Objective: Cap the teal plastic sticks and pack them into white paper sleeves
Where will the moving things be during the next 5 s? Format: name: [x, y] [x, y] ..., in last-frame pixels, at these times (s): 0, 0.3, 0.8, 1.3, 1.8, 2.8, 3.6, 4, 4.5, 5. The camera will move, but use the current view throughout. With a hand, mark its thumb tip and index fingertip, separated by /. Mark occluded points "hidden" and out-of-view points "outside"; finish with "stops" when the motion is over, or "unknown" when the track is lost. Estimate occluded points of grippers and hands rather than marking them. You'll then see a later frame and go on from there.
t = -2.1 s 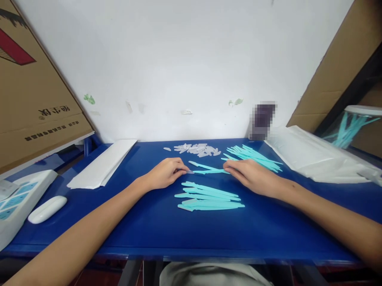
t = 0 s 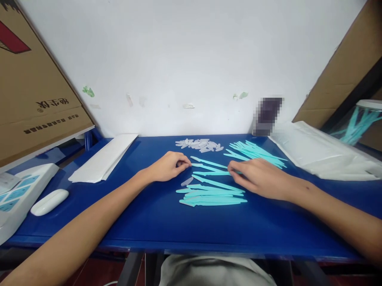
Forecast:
teal plastic stick: [216, 184] [216, 184] [216, 184] [216, 184] [216, 184] [216, 184] [215, 184] [217, 183] [217, 180] [218, 165]
small translucent cap: [187, 182] [189, 179] [183, 161] [193, 168] [193, 168] [198, 170] [198, 169] [198, 169] hidden hidden
small translucent cap: hidden hidden hidden hidden hidden hidden [182, 149] [176, 161] [190, 171] [195, 174]
left hand: [191, 166]/[190, 169] [192, 182]/[182, 177] [183, 163]/[190, 161] [191, 167]/[191, 169] [191, 167]/[192, 169] [197, 170]/[198, 172] [181, 156]/[184, 151] [177, 163]/[181, 161] [194, 175]/[192, 174] [192, 174]/[194, 175]
right hand: [232, 174]/[235, 178] [231, 176]/[238, 182] [232, 174]/[235, 177] [235, 174]/[237, 177] [235, 173]/[236, 177] [231, 175]/[231, 178] [229, 189]/[229, 192] [232, 187]/[237, 189] [233, 180]/[233, 180] [232, 177]/[240, 182]

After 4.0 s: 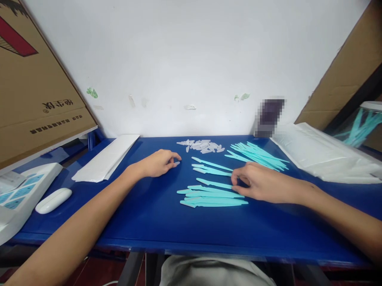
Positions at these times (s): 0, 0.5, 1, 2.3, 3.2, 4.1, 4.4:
teal plastic stick: [217, 184] [218, 181] [219, 167] [212, 176] stops
teal plastic stick: hidden [214, 191] [214, 191] [214, 191] [213, 190] [215, 181] [220, 185]
small translucent cap: [177, 161] [190, 172] [195, 175] [199, 175] stops
small translucent cap: hidden hidden hidden hidden [186, 151] [186, 172] [191, 176]
left hand: [178, 164]/[182, 162] [195, 176]/[192, 175] [193, 175]/[194, 176] [199, 178]/[197, 180] [185, 161]/[191, 157] [189, 179]/[183, 176] [193, 182]/[185, 179]
right hand: [232, 189]/[238, 191] [234, 181]/[234, 181] [233, 179]/[240, 184] [231, 179]/[236, 184] [228, 191]/[226, 196] [235, 185]/[226, 186] [238, 183]/[234, 187]

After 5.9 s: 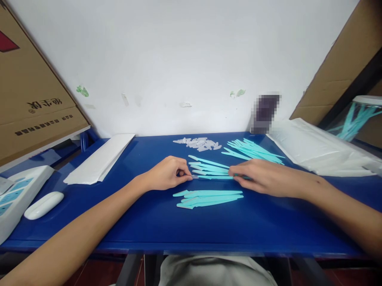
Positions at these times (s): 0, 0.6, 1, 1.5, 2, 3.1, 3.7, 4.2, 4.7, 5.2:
teal plastic stick: [211, 192] [211, 192] [211, 192] [211, 190] [209, 163] [211, 182] [212, 182] [211, 178] stops
teal plastic stick: hidden hidden hidden [201, 193] [201, 193] [201, 193] [201, 193] [200, 193] [203, 188] [205, 184]
small translucent cap: hidden hidden hidden hidden hidden hidden hidden hidden [178, 142] [172, 155]
left hand: [192, 180]/[190, 182] [189, 160]/[192, 154] [184, 157]/[189, 147] [182, 157]/[190, 147] [177, 160]/[190, 154] [194, 184]/[192, 187] [200, 183]/[205, 176] [182, 154]/[186, 145] [176, 153]/[177, 141] [170, 155]/[173, 156]
right hand: [236, 180]/[239, 184] [230, 177]/[227, 179] [226, 196]/[223, 197] [228, 190]/[229, 194] [231, 174]/[231, 178] [232, 182]/[223, 184] [228, 180]/[224, 180] [223, 192]/[220, 193] [226, 183]/[230, 187] [230, 180]/[232, 184]

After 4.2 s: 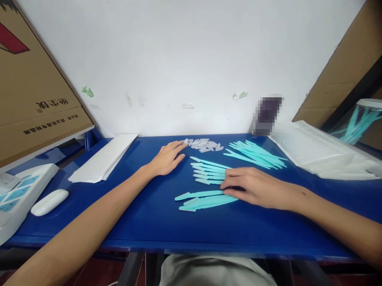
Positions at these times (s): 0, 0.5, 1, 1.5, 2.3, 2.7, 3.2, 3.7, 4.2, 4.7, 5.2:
teal plastic stick: [202, 194] [205, 188] [207, 184] [210, 186] [213, 184] [214, 188] [212, 186] [214, 179] [212, 181] [215, 175] [213, 175]
small translucent cap: hidden [181, 143] [174, 156] [180, 177] [187, 182] [186, 183] [186, 183] [188, 183] [189, 184] [198, 174] hidden
left hand: [185, 155]/[188, 145] [179, 153]/[180, 142] [172, 156]/[175, 157] [181, 183]/[178, 180] [189, 189]/[181, 187] [188, 189]/[182, 188] [188, 190]/[180, 188] [190, 189]/[181, 189] [192, 189]/[181, 189] [199, 176]/[192, 177] [183, 154]/[187, 146]
right hand: [225, 193]/[222, 194] [228, 185]/[232, 188] [232, 181]/[234, 185] [233, 182]/[234, 187] [240, 184]/[244, 189] [241, 181]/[246, 187] [237, 181]/[244, 188] [239, 178]/[244, 183] [236, 178]/[242, 184] [240, 172]/[239, 174] [232, 182]/[235, 183]

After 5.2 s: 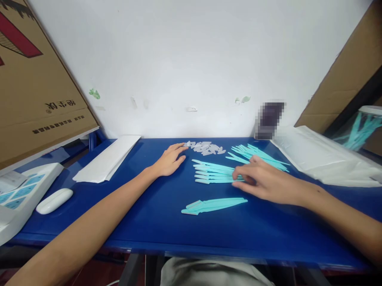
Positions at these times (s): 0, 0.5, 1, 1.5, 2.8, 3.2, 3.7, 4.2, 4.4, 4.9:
teal plastic stick: [217, 202] [216, 202] [213, 198] [214, 168] [219, 160] [219, 175] [214, 181] [206, 169] [209, 169] hidden
small translucent cap: hidden hidden [191, 148] [177, 164] [207, 180] [203, 178] [203, 180] hidden hidden hidden
small translucent cap: hidden hidden hidden hidden hidden hidden hidden hidden [189, 142] [177, 157]
left hand: [186, 156]/[190, 148] [186, 158]/[189, 147] [186, 158]/[193, 148] [178, 167]/[185, 162] [206, 182]/[204, 183] [202, 180]/[200, 181] [204, 182]/[204, 185] [182, 143]/[183, 140] [187, 146]/[192, 139] [177, 159]/[178, 160]
right hand: [234, 184]/[237, 186] [232, 202]/[233, 203] [230, 196]/[235, 198] [235, 185]/[242, 190] [240, 162]/[235, 163] [239, 174]/[236, 177] [227, 184]/[229, 191] [226, 169]/[215, 165] [228, 174]/[217, 171] [231, 199]/[229, 198]

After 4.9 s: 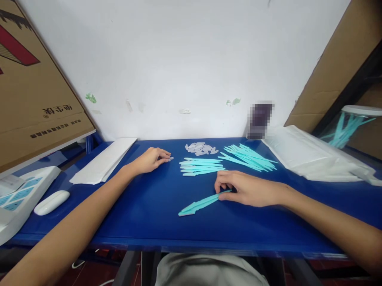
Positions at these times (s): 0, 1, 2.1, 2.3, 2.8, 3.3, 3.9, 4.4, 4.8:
teal plastic stick: [206, 200] [204, 170] [206, 175] [205, 175] [202, 178] [207, 177] stops
teal plastic stick: [205, 205] [205, 205] [205, 205] [205, 205] [205, 205] [206, 199] [204, 194] stops
small translucent cap: [171, 158] [182, 176] [190, 180] [189, 180] [191, 180] [194, 180] stops
small translucent cap: hidden hidden hidden hidden hidden [175, 164] [177, 162] [178, 161] [180, 157]
left hand: [171, 160]/[173, 161] [188, 172]/[191, 171] [184, 182]/[183, 185] [184, 183]/[182, 186] [185, 178]/[185, 181] [172, 167]/[176, 166] [170, 164]/[176, 163] [171, 164]/[172, 167] [174, 166]/[174, 168]
right hand: [220, 197]/[219, 196] [225, 172]/[227, 176] [225, 171]/[221, 174] [224, 171]/[219, 174] [218, 177]/[215, 179] [219, 206]/[221, 200] [222, 192]/[221, 196] stops

